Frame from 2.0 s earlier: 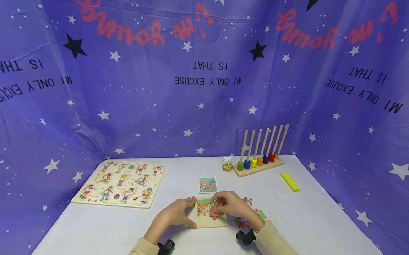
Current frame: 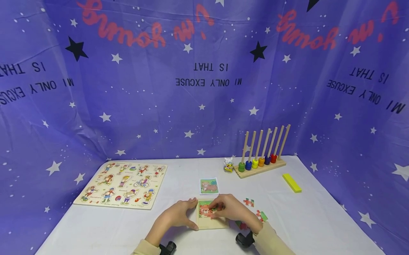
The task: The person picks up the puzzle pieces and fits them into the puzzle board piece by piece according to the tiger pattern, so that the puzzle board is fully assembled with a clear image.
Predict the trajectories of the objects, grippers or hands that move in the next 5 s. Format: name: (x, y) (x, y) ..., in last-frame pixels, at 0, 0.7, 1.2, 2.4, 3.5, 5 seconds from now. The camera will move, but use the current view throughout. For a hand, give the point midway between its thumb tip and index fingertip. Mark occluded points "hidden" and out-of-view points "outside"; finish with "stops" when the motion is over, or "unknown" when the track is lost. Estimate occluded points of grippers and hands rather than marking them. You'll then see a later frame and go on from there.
orange and teal edge jigsaw piece: (249, 202) (249, 202) (248, 202) (249, 204) (227, 211) (219, 211)
right hand: (210, 213) (234, 206) (248, 203) (248, 204) (226, 210) (217, 211)

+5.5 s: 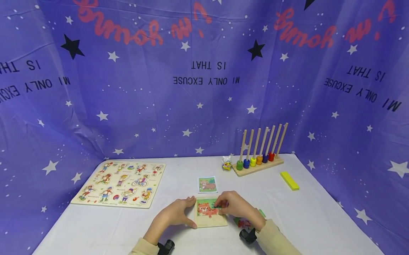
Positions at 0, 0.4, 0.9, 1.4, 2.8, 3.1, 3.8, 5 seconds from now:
green corner jigsaw piece with tiger paws: (251, 225) (251, 225) (251, 225) (251, 225) (250, 226) (250, 226) (241, 222) (207, 218)
right hand: (216, 211) (217, 211) (222, 210) (241, 218) (250, 228) (249, 228) (237, 221) (203, 217)

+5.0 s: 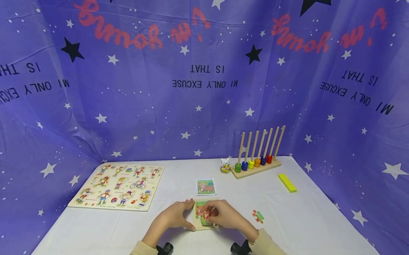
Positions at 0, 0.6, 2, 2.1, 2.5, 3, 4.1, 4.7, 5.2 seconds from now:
right hand: (202, 219) (198, 220) (200, 218) (201, 219) (200, 220) (200, 219) (202, 219) (202, 219) (213, 216)

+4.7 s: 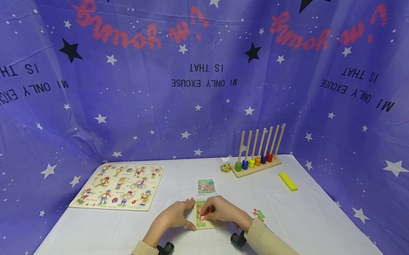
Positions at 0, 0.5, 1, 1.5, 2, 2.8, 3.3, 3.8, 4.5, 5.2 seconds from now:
green and orange edge jigsaw piece: (259, 214) (259, 214) (259, 214) (259, 214) (260, 215) (263, 217) (256, 215) (235, 211) (212, 218) (209, 221)
right hand: (202, 219) (213, 216) (237, 217) (253, 217) (257, 217) (260, 219) (254, 215) (233, 211) (212, 216) (208, 217)

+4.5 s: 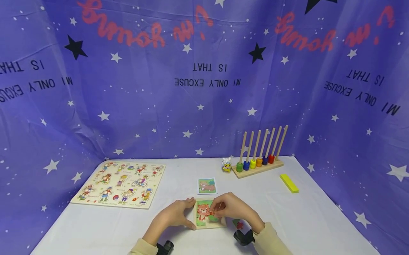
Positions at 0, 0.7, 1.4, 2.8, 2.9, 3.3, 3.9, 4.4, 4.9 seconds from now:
right hand: (212, 216) (208, 217) (207, 219) (211, 219) (214, 218) (229, 222) (235, 226) (240, 224) (241, 221)

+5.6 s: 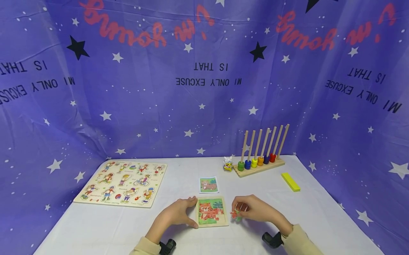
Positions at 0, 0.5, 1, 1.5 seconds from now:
green and orange corner jigsaw piece: (236, 215) (227, 216) (221, 218) (220, 218)
right hand: (235, 215) (225, 214) (218, 216) (218, 217)

